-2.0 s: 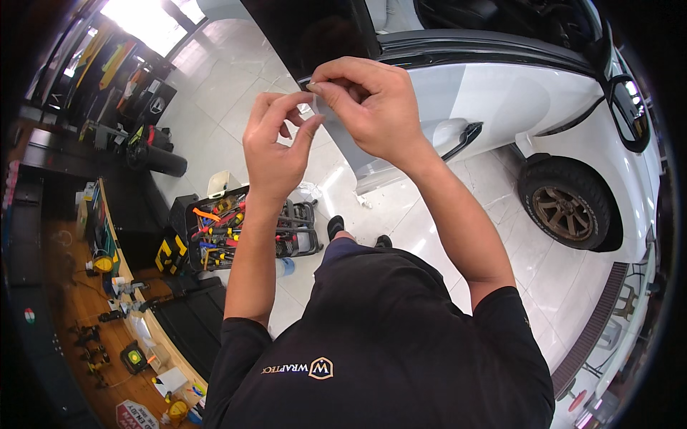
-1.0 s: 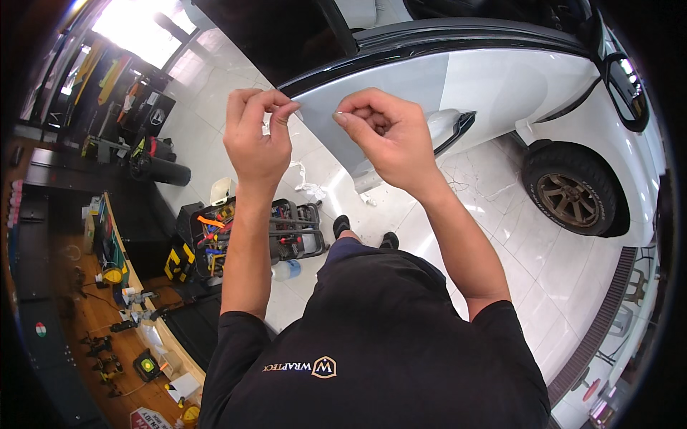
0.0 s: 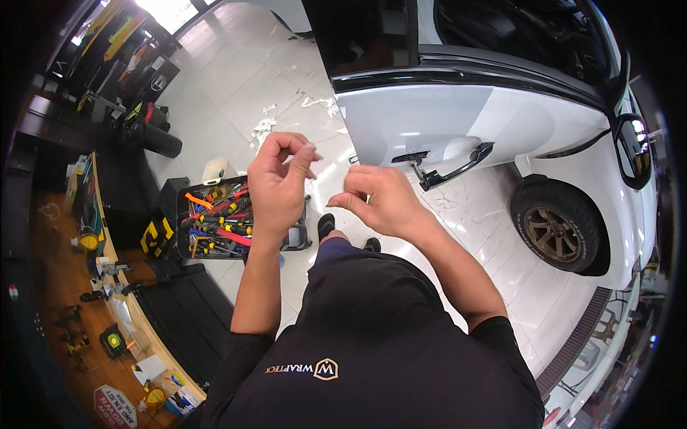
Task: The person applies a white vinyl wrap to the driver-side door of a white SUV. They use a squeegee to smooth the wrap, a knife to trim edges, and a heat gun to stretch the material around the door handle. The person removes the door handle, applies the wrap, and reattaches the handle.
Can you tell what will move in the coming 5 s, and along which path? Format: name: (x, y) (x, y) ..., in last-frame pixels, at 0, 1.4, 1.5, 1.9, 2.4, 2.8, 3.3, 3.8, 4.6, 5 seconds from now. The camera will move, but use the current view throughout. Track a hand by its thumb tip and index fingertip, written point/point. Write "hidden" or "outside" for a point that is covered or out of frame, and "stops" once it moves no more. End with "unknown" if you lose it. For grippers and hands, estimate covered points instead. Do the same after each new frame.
white car door with black handle: (478, 120) (478, 120) (478, 120) (478, 120) (478, 120) (478, 120) (478, 120) (478, 120) (457, 119) (448, 119)
left hand: (310, 144)/(306, 149) (342, 127)/(337, 108) (352, 125)/(348, 106) (350, 107)/(351, 101) (341, 101)/(342, 96) (339, 101)/(338, 94) (265, 187)/(268, 200) (306, 199)/(303, 198) (308, 140)/(311, 121) (316, 139)/(320, 131)
right hand: (338, 193)/(348, 188) (366, 100)/(364, 97) (369, 102)/(367, 101) (382, 110)/(388, 98) (357, 115)/(356, 108) (357, 105)/(358, 99) (313, 206)/(324, 213) (340, 232)/(347, 231) (440, 236)/(438, 237) (454, 236)/(451, 235)

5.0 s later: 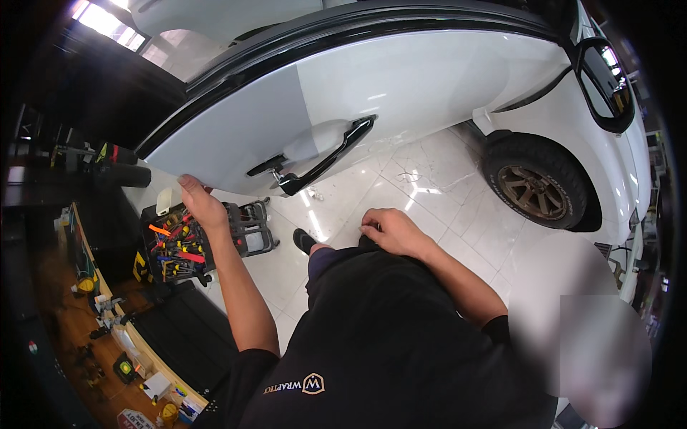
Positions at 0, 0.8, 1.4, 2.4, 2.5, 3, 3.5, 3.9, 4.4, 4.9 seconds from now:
white car door with black handle: (317, 105) (307, 106) (357, 96) (357, 96) (357, 96) (333, 100) (331, 106) (325, 108) stops
silver snap-off utility knife: hidden hidden (216, 249) (222, 248) (248, 244) (388, 159) (373, 133) (368, 129) (367, 126) (366, 122)
left hand: (177, 180)/(197, 163) (188, 175)/(212, 192) (215, 249)/(214, 247) (217, 252)/(225, 237) (239, 249)/(250, 233) (187, 169)/(198, 154) (189, 172)/(203, 171) (187, 172)/(202, 179) stops
right hand: (364, 229)/(365, 226) (373, 238)/(376, 235) (322, 248)/(330, 243) (233, 250)/(234, 242) (263, 251)/(255, 233) (413, 173)/(408, 161) (391, 141)/(386, 127) (384, 138)/(384, 124) (383, 134)/(382, 121) (384, 127)/(379, 114)

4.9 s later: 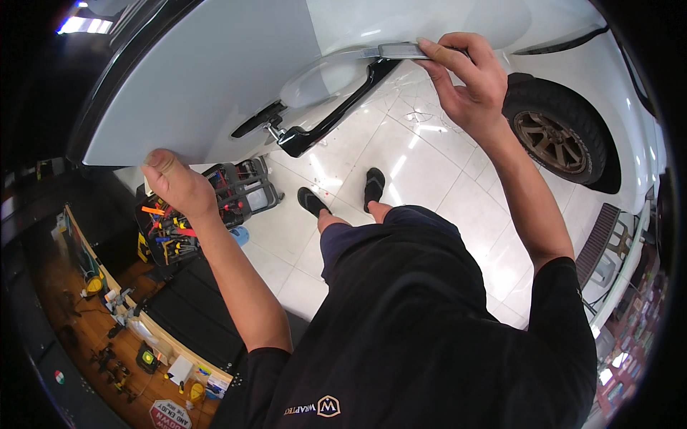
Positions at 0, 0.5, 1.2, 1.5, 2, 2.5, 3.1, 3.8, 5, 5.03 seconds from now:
white car door with black handle: (322, 43) (321, 43) (320, 42) (320, 42) (317, 44) (317, 47) (311, 50) (309, 55) (315, 52) (313, 52)
silver snap-off utility knife: (399, 50) (402, 56) (399, 53) (399, 52) (400, 48) (407, 51) (426, 53) (448, 58) (394, 93) (391, 92)
left hand: (148, 152)/(170, 153) (149, 152)/(170, 148) (149, 154)/(172, 153) (149, 152)/(172, 153) (150, 153)/(170, 147) (148, 153)/(169, 149) (143, 157)/(160, 134) (140, 164)/(134, 132) (131, 164)/(119, 118) (131, 163)/(118, 118)
right hand: (424, 59)/(419, 40) (430, 67)/(428, 50) (424, 64)/(422, 44) (424, 63)/(421, 43) (423, 60)/(420, 39) (432, 62)/(428, 42) (445, 68)/(449, 49) (471, 68)/(478, 59) (393, 110)/(389, 111) (389, 110)/(385, 111)

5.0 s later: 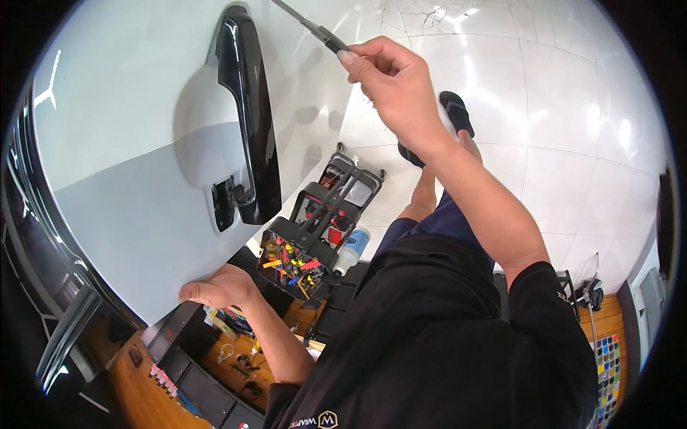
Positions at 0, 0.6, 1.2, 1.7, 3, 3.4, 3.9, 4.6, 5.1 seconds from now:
white car door with black handle: (188, 123) (193, 114) (190, 112) (189, 111) (182, 138) (166, 106) (166, 106) (166, 106) (271, 88)
silver snap-off utility knife: (327, 39) (305, 92) (293, 150) (287, 173) (360, 177) (343, 229) (311, 267) hidden hidden
left hand: (180, 298)/(157, 269) (175, 292)/(152, 263) (174, 292)/(151, 258) (173, 291)/(155, 254) (191, 261)/(185, 242) (335, 262)/(347, 252) (311, 261)/(314, 259) (254, 214)/(251, 200) (239, 232)/(220, 209)
right hand: (344, 58)/(348, 61) (312, 113)/(313, 119) (295, 163)/(298, 170) (288, 184)/(291, 190) (366, 187)/(359, 190) (351, 236)/(367, 237) (361, 221)/(362, 211) (313, 97)/(310, 95) (293, 76)/(285, 69)

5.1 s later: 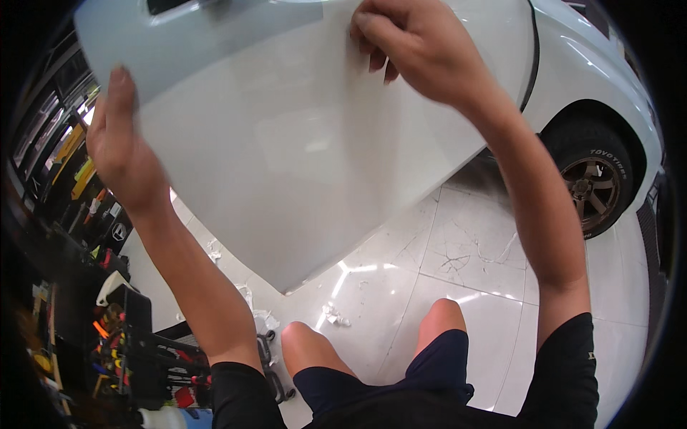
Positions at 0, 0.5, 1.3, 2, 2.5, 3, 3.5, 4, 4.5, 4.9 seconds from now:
white car door with black handle: (311, 86) (308, 92) (321, 91) (306, 105) (303, 105) (304, 102) (289, 104) (292, 104) (310, 95) (299, 92)
left hand: (114, 77)/(144, 68) (128, 61)/(158, 55) (114, 26)/(157, 17) (95, 81)/(147, 52) (98, 75)/(149, 54) (113, 64)/(157, 51) (109, 70)/(154, 57) (120, 66)/(154, 45) (146, 53)/(170, 78) (139, 58)/(168, 86)
right hand: (371, 20)/(364, 31) (348, 1)/(359, 25) (356, 2)/(363, 23) (357, 1)/(364, 22) outside/(371, 21) (357, 7)/(372, 23) (354, 14)/(376, 18) (346, 15)/(369, 14) (342, 20)/(361, 24) (337, 19)/(355, 24)

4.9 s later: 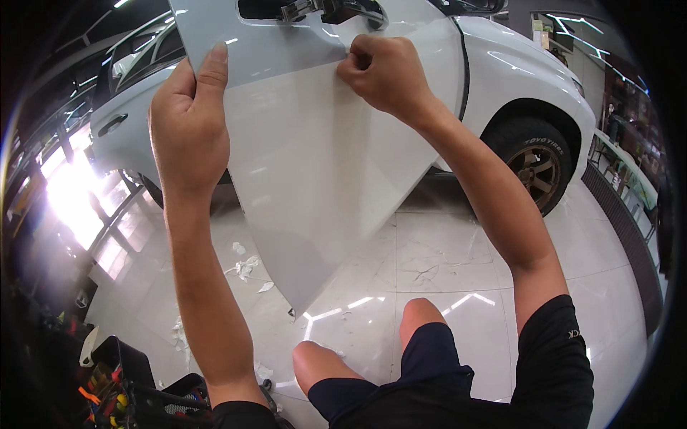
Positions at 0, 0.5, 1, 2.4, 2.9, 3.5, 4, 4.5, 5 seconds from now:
white car door with black handle: (322, 113) (320, 120) (328, 110) (349, 116) stops
left hand: (221, 47)/(226, 87) (217, 49)/(218, 92) (208, 54)/(216, 78) (334, 49)/(338, 47) (342, 48)/(346, 45) (331, 49)/(349, 41) (334, 53)/(345, 48) (354, 86)/(358, 67) (364, 84)/(347, 86)
right hand: (348, 59)/(358, 63) (392, 54)/(399, 57) (333, 63)/(345, 61) (344, 55)/(354, 57) (367, 54)/(373, 54) (337, 58)/(341, 47) (348, 66)/(348, 66) (361, 83)/(356, 80) (376, 102)/(381, 104)

